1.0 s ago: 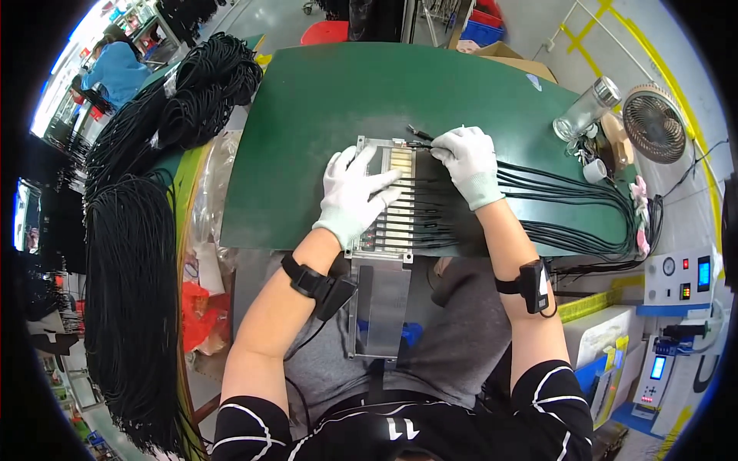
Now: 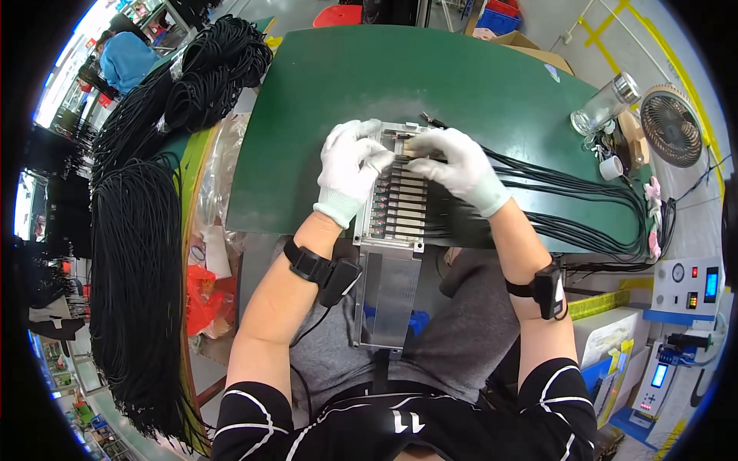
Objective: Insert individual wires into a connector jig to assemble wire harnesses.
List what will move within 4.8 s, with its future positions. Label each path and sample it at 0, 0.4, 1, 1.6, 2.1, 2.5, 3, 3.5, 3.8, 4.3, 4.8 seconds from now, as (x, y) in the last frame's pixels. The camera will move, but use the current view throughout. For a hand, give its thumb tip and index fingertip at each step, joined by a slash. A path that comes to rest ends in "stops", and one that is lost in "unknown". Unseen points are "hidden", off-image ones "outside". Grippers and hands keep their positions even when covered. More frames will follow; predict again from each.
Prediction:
black cable with plug: (402, 158) (406, 152) (420, 151) hidden hidden hidden hidden hidden hidden (420, 156) (420, 156)
black cable with plug: (407, 135) (407, 135) (407, 135) (446, 139) (421, 158) (419, 154) (424, 149) (434, 151) (424, 142) (415, 146) (421, 153)
left hand: (389, 157)/(380, 153) (368, 145)/(360, 140) (371, 145)/(372, 139) (422, 167)/(421, 158) (417, 149)/(403, 151) (402, 144)/(391, 143) (400, 143)/(393, 134) (224, 75)/(225, 37) (266, 79)/(259, 50) (367, 146)/(371, 131) (399, 159)/(399, 141)
right hand: (416, 166)/(417, 151) (425, 158)/(427, 152) (439, 153)/(440, 147) (464, 141)/(466, 134) (429, 160)/(432, 148) (438, 155)/(438, 146) (444, 156)/(445, 147) (449, 153)/(451, 146) (438, 146)/(438, 138) (428, 149)/(431, 144) (426, 150)/(429, 145)

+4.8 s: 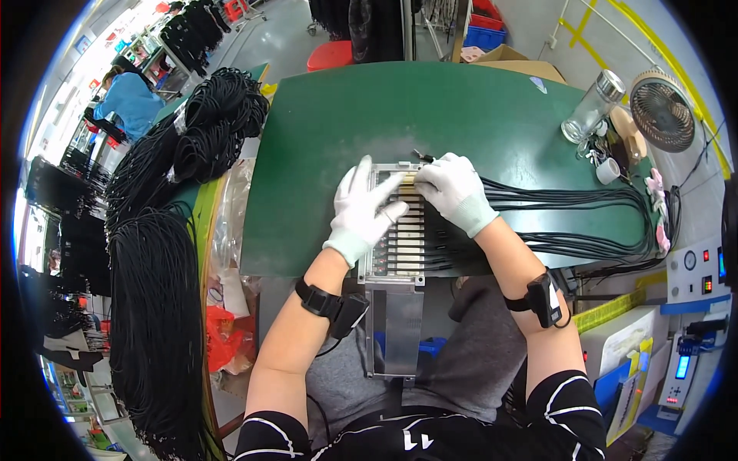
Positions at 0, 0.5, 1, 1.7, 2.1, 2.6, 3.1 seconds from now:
black cable with plug: hidden (429, 167) (409, 178) stops
black cable with plug: (426, 158) (426, 158) (426, 158) (426, 158) (420, 158) (402, 183) (405, 173)
left hand: (393, 199)/(391, 181) (403, 209)/(402, 189) (380, 177)/(369, 177) (366, 176)/(365, 173) (404, 196)/(402, 177) (390, 182)/(382, 179) (367, 174)/(364, 175)
right hand: (418, 186)/(421, 181) (431, 170)/(435, 161) (416, 189)/(416, 178) (422, 178)/(419, 172) (428, 171)/(431, 165) (410, 187)/(410, 174) (417, 172)/(420, 169)

